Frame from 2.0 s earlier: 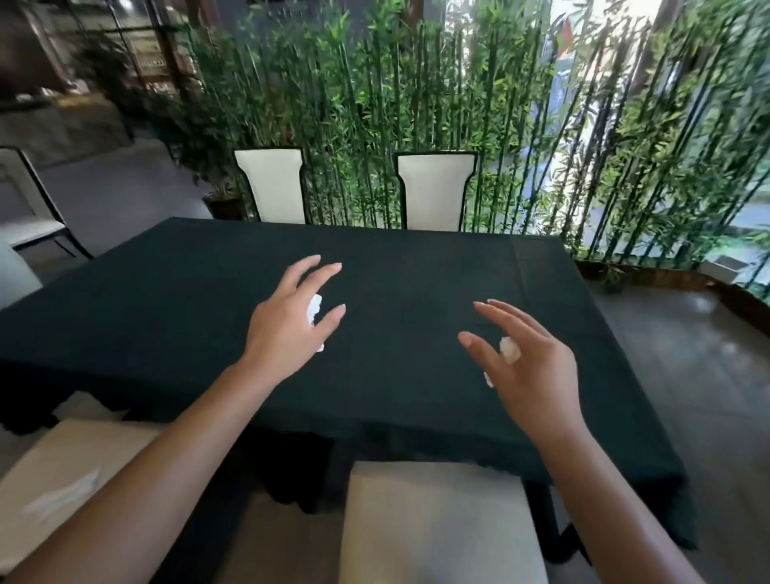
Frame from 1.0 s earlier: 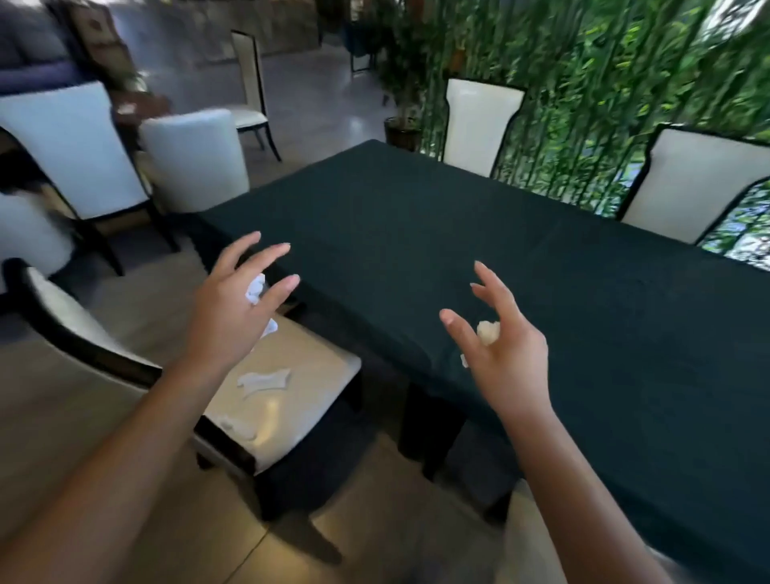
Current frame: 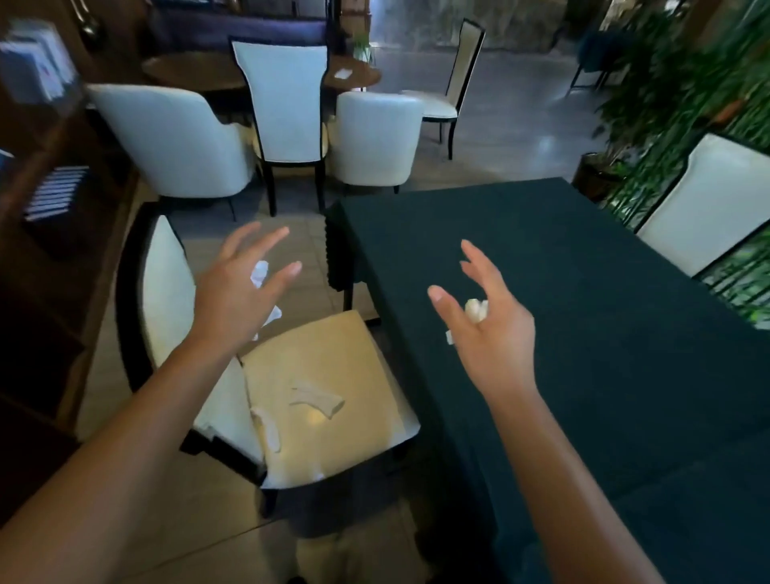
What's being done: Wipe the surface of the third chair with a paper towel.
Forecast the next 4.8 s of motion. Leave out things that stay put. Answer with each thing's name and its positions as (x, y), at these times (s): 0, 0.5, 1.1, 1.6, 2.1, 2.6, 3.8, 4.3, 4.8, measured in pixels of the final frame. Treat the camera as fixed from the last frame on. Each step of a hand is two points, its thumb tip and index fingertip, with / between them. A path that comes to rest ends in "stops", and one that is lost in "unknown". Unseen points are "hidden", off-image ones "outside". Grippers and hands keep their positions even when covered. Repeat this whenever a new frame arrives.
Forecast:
crumpled white paper towel: (261, 283) (265, 294) (265, 346) (274, 374) (281, 397) (287, 416) (248, 313) (154, 273) (42, 224)
small white paper towel wad: (474, 312) (414, 270) (356, 313) hidden hidden hidden (313, 337) (314, 270) (305, 223)
left hand: (293, 262)/(282, 229) (283, 276)/(266, 258) (275, 331)/(253, 324) (279, 391)/(257, 385) (287, 411)/(263, 408) (285, 407)/(280, 413) (246, 296)/(245, 276) (147, 243)/(147, 203) (86, 166)/outside
right hand: (438, 290)/(467, 242) (386, 262)/(398, 230) (333, 314)/(342, 289) (310, 354)/(311, 332) (306, 407)/(296, 380) (330, 404)/(325, 388) (300, 334)/(300, 333) (305, 270)/(281, 251) (258, 217)/(267, 170)

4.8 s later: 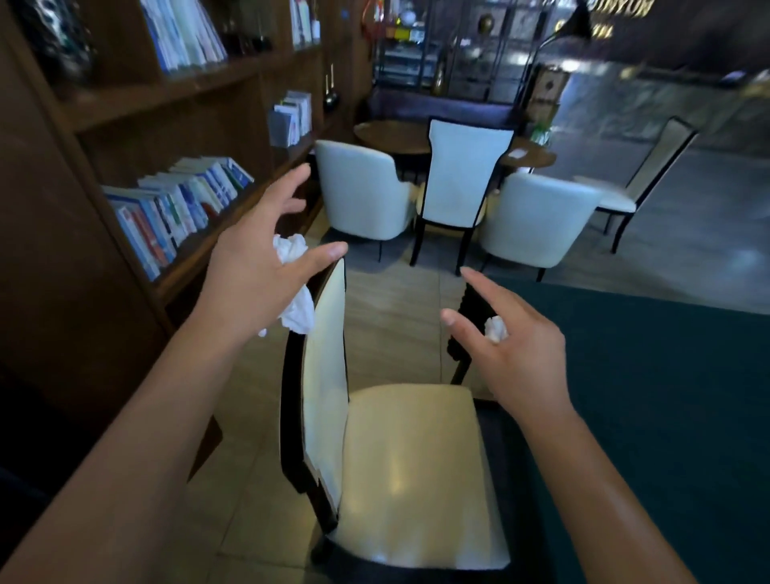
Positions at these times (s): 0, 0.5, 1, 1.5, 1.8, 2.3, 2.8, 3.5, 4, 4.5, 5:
crumpled white paper towel: (292, 277) (230, 214) (298, 216) (337, 203) (390, 216) (416, 218) (409, 168) (419, 151) (443, 133) (487, 146) (533, 144)
small white paper towel wad: (494, 330) (456, 323) (491, 327) (415, 335) (379, 356) (399, 350) (364, 218) (381, 183) (427, 152) (496, 163) (554, 156)
left hand: (338, 241)/(304, 164) (271, 186)/(255, 113) (327, 209)/(321, 152) (360, 203)/(370, 155) (409, 215)/(431, 167) (428, 231)/(458, 189) (412, 177)/(442, 144) (422, 159)/(451, 129) (450, 135)/(469, 116) (495, 149)/(511, 137) (543, 145)/(557, 135)
right hand: (454, 313)/(471, 267) (414, 286)/(444, 252) (461, 294)/(502, 248) (398, 298)/(468, 268) (378, 305)/(467, 283) (409, 295)/(479, 295) (378, 196)/(413, 185) (391, 165)/(431, 144) (432, 141)/(462, 130) (496, 152)/(527, 146) (551, 147)/(581, 142)

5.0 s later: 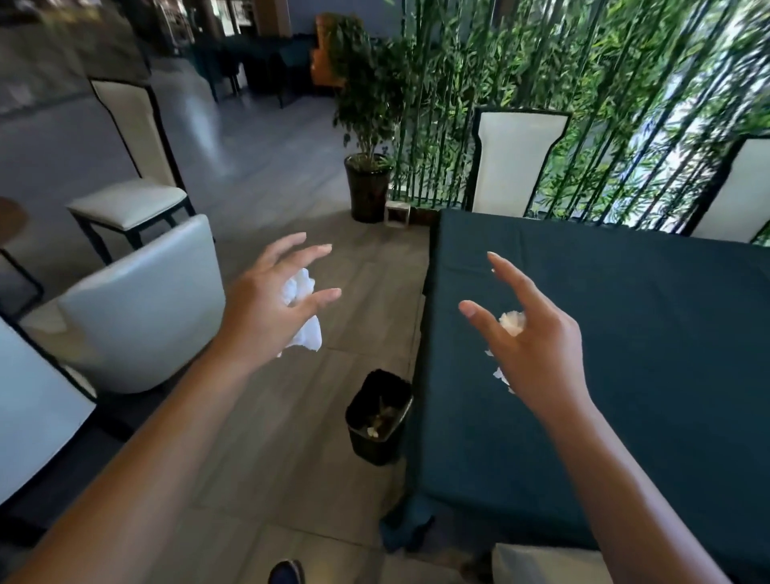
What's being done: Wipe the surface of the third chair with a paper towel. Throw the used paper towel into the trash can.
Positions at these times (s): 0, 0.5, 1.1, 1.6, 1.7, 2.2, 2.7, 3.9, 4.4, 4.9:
crumpled white paper towel: (302, 305) (307, 217) (383, 182) (417, 195) (421, 208) (417, 272) (402, 305) (374, 408) (378, 413) (381, 409)
small white paper towel wad: (511, 325) (423, 241) (466, 207) (441, 231) (440, 251) (416, 337) (361, 353) (368, 411) (371, 419) (376, 409)
left hand: (336, 293)/(331, 253) (321, 196)/(326, 171) (393, 163)/(404, 144) (416, 175)/(436, 167) (418, 188)/(439, 182) (419, 253)/(440, 254) (399, 284)/(408, 292) (390, 394)/(394, 394) (392, 405)/(391, 406) (394, 395)/(394, 397)
right hand: (466, 311)/(490, 255) (376, 208)/(412, 177) (438, 176)/(466, 160) (433, 198)/(463, 194) (434, 215)/(466, 216) (424, 296)/(447, 315) (387, 327)/(392, 346) (380, 411)/(377, 415) (383, 424)/(380, 430) (383, 406)/(380, 413)

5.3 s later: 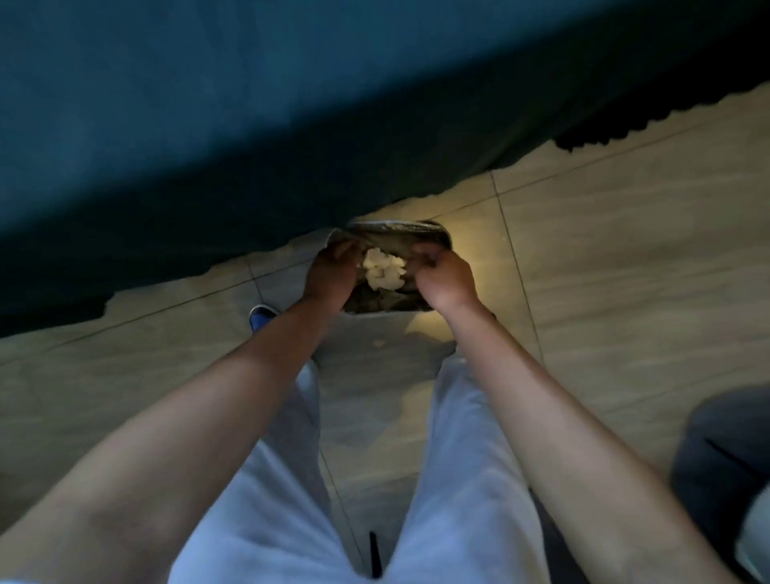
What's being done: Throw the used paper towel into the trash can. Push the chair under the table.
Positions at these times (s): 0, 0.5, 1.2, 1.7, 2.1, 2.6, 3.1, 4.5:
left hand: (351, 248)/(349, 242) (151, 209)/(168, 135) unknown
right hand: (414, 258)/(412, 248) (411, 237)/(385, 129) unknown

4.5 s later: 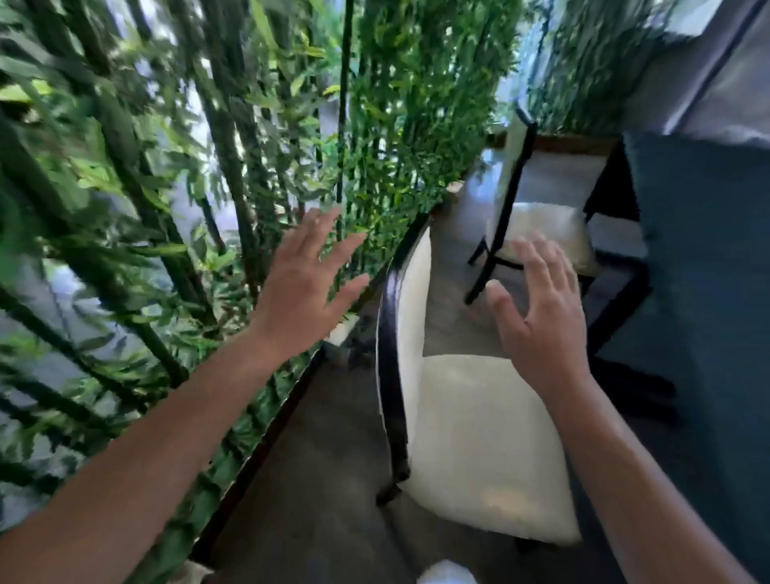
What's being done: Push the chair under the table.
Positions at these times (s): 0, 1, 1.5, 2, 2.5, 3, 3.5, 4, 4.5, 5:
cream chair with black frame: (445, 403) (445, 403) (437, 402) (430, 401) (436, 398) (452, 396) (492, 399) (493, 394) (509, 416) (510, 417)
left hand: (362, 275)/(357, 231) (437, 253)/(455, 239) (417, 258)/(431, 266) (410, 258)/(428, 266) (420, 254)/(439, 260) (439, 249)/(464, 248) (493, 245)/(521, 240) (469, 242)/(490, 236) (506, 288)/(528, 280) (505, 289)/(528, 276)
right hand: (496, 285)/(515, 240) (488, 301)/(531, 296) (402, 317)/(437, 337) (406, 319)/(438, 355) (417, 311)/(446, 354) (436, 297)/(473, 338) (493, 293)/(549, 341) (509, 278)/(563, 301) (519, 337)/(569, 386) (520, 342)/(575, 388)

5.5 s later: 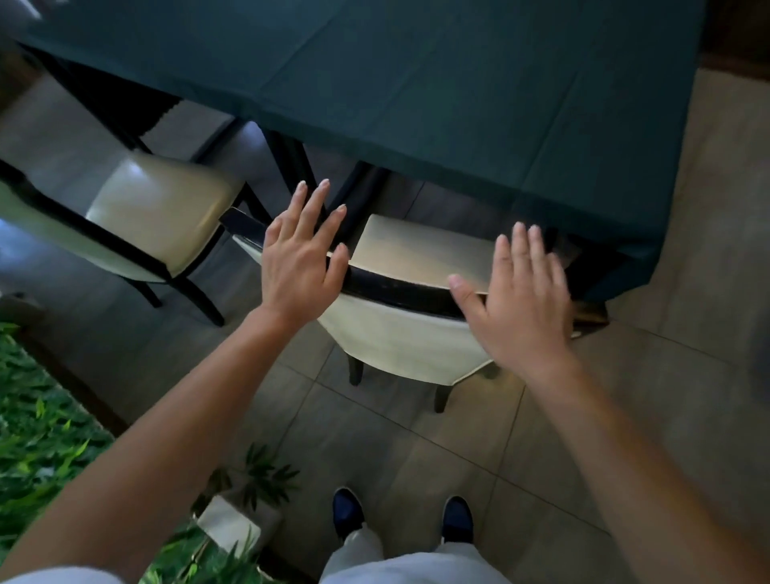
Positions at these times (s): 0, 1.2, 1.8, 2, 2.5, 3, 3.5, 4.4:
cream chair with black frame: (413, 303) (431, 271) (439, 253) (419, 229) (362, 187) (350, 144) (420, 140) (391, 119)
left hand: (338, 243)/(338, 211) (388, 209)/(365, 186) (369, 207)/(371, 186) (354, 186)/(359, 156) (306, 148)/(297, 103) (309, 67)/(309, 17) (363, 67)/(370, 38) (346, 40)/(349, 1)
right hand: (453, 272)/(507, 231) (493, 217)/(533, 194) (502, 211)/(532, 177) (483, 196)/(521, 157) (425, 177)/(446, 129) (429, 106)/(444, 84) (503, 80)/(502, 62) (455, 79)/(470, 92)

